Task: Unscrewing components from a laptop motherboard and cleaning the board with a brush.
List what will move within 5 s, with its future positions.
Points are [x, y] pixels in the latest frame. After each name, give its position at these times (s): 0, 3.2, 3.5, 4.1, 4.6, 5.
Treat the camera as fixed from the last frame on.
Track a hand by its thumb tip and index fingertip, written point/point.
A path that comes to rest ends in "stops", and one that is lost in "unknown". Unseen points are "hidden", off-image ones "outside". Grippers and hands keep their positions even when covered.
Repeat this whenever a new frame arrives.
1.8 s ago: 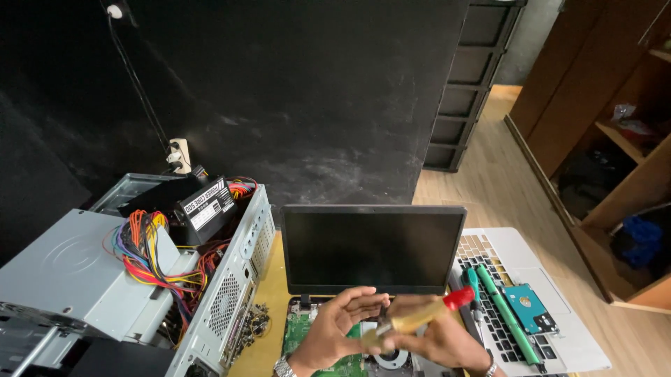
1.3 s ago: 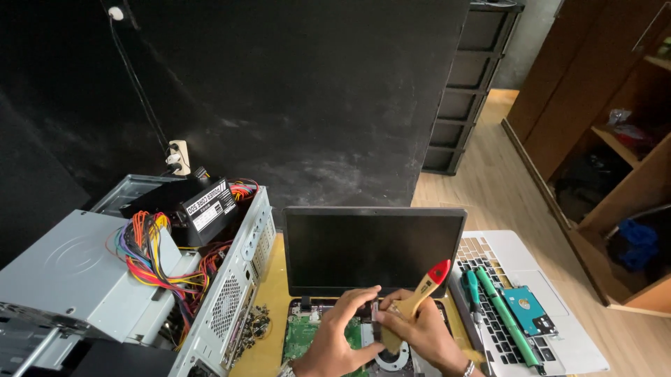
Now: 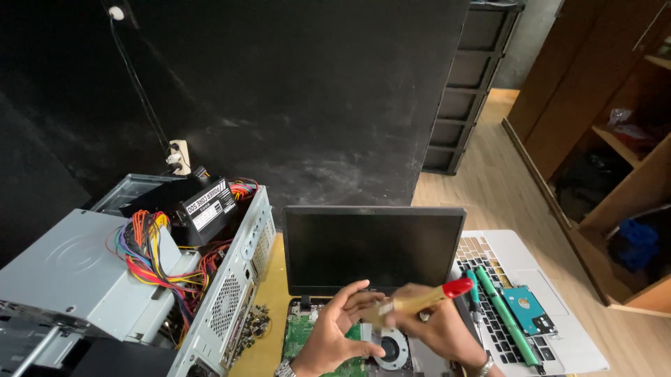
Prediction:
wooden paintbrush with red tip: [417, 303] hidden [419, 282] [414, 294] [419, 290] [423, 292]
left hand: [378, 350]/[367, 283] [378, 312]/[379, 281] [364, 330]/[375, 285] [384, 345]/[372, 282] [372, 339]/[360, 277] [377, 345]/[370, 282]

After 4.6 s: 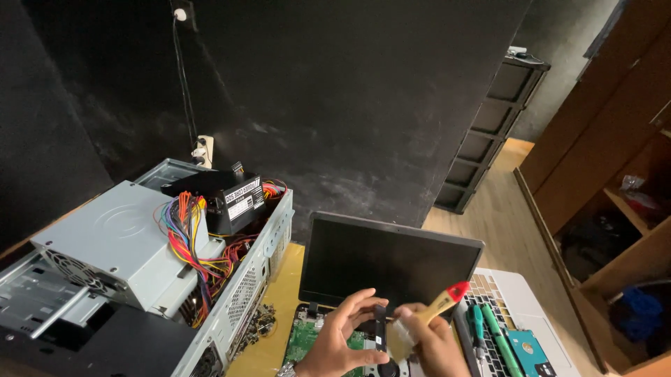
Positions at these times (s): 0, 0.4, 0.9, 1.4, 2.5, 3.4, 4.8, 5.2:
wooden paintbrush with red tip: [428, 315] [433, 316] [432, 316] [498, 344] outside [353, 358] [407, 329] [422, 333]
left hand: [384, 351]/[376, 291] [387, 359]/[383, 298] [390, 365]/[375, 297] outside/[402, 325] outside/[360, 373] outside/[291, 353] outside/[283, 347] outside/[281, 352]
right hand: [404, 311]/[398, 317] [400, 325]/[400, 314] [407, 324]/[408, 338] [490, 367]/outside outside [341, 365]/[336, 365] [406, 331]/[411, 336] [424, 332]/[423, 336]

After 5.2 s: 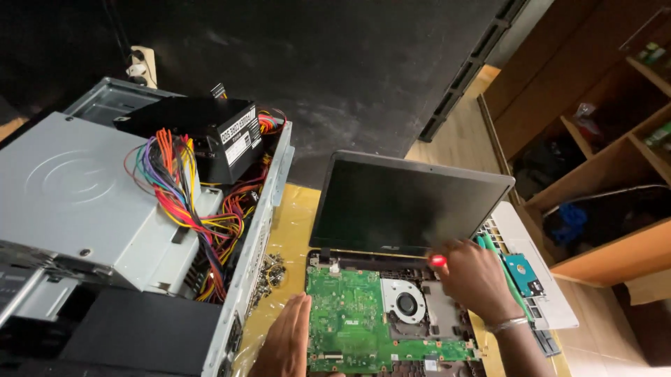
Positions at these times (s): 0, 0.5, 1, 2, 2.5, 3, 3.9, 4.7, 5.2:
wooden paintbrush with red tip: [440, 264] [378, 348] [345, 281] [404, 342] outside outside outside outside [356, 340]
left hand: [343, 374]/[306, 300] outside/[312, 299] outside/[306, 298] outside/[316, 298] outside/[323, 300] outside/[321, 302] outside/[323, 303] outside/[323, 300] outside/[314, 299]
right hand: [443, 263]/[440, 267] [364, 343]/[361, 339] [331, 289]/[325, 279] [390, 341]/[386, 343] outside outside [480, 371]/[470, 359] outside [345, 342]/[337, 344]

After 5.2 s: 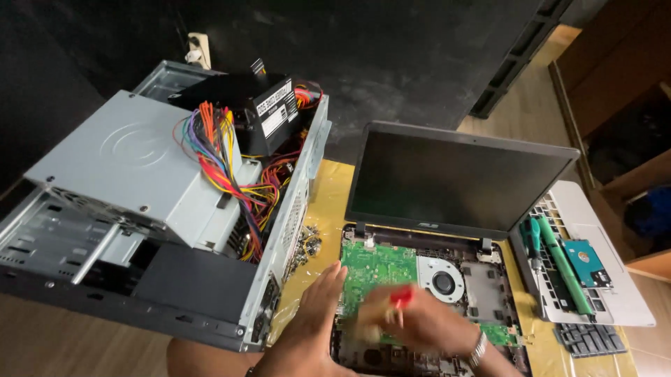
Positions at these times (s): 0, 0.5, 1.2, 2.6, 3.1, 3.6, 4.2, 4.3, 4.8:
wooden paintbrush with red tip: [384, 312] [412, 272] [494, 272] [514, 280] [498, 239] [482, 233] [649, 362] outside outside
left hand: [369, 375]/[344, 269] [371, 369]/[344, 268] [372, 350]/[347, 269] [364, 353]/[345, 271] [361, 360]/[346, 270] [364, 359]/[345, 271] [369, 353]/[345, 267] [376, 331]/[341, 255] [366, 178]/[351, 204]
right hand: [373, 313]/[364, 313] [405, 281]/[396, 278] [471, 302]/[462, 294] [504, 288]/[503, 298] [466, 256]/[465, 260] [457, 251]/[458, 261] [568, 360]/[553, 340] outside/[540, 355] outside/[539, 367]

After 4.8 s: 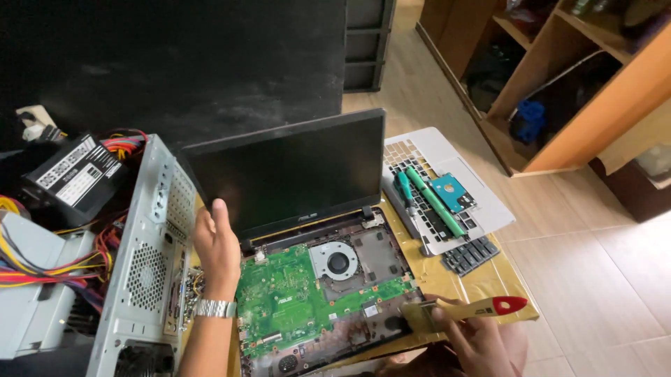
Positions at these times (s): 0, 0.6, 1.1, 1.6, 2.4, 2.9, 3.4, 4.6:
wooden paintbrush with red tip: [464, 311] [466, 313] [489, 282] [487, 261] stops
green-handled screwdriver: [407, 193] [407, 193] [407, 193] [407, 193] [418, 198] [449, 293] [476, 277] [446, 267]
left hand: [216, 204]/[215, 233] [210, 201]/[215, 232] [208, 202]/[217, 235] [228, 215]/[200, 209] [258, 219]/[255, 208] [268, 220]/[271, 217] [352, 264]/[353, 261] [397, 308]/[397, 295]
right hand: [436, 312]/[434, 303] [441, 318]/[433, 309] [486, 293]/[506, 277] [448, 249]/[459, 235] [416, 215]/[420, 212] [442, 327]/[439, 308] [457, 292]/[466, 256] [435, 281]/[446, 249]

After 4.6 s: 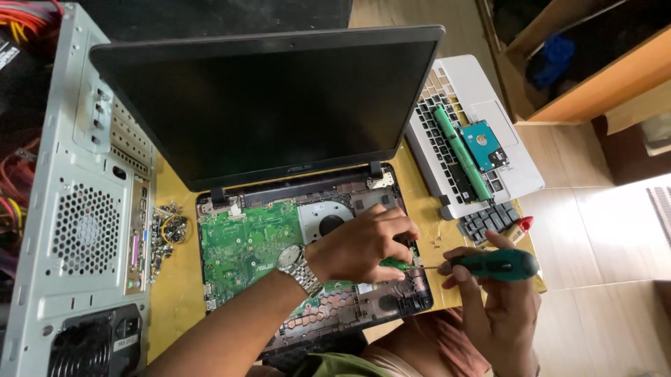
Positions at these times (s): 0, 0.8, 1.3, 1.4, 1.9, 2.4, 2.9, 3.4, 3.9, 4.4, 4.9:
green-handled screwdriver: [485, 265] [482, 270] [481, 263] [477, 265] [472, 273] [472, 276] [475, 275] [479, 269] [473, 263] [473, 274] [483, 284]
left hand: [400, 281]/[403, 267] [400, 282]/[404, 270] [400, 283]/[403, 272] [399, 281]/[402, 271] [400, 281]/[404, 272] [401, 281]/[403, 270] [400, 281]/[405, 270] [402, 284]/[401, 263] [404, 280]/[404, 261] [425, 277]/[441, 253] [464, 298]/[483, 272]
right hand: [463, 274]/[485, 239] [460, 276]/[484, 243] [446, 268]/[478, 260] [442, 269]/[480, 263] [476, 272]/[512, 249] [488, 276]/[513, 254] [506, 282]/[518, 248] [521, 274]/[533, 243] [511, 271]/[526, 243] [502, 281]/[497, 249] [477, 288]/[489, 265]

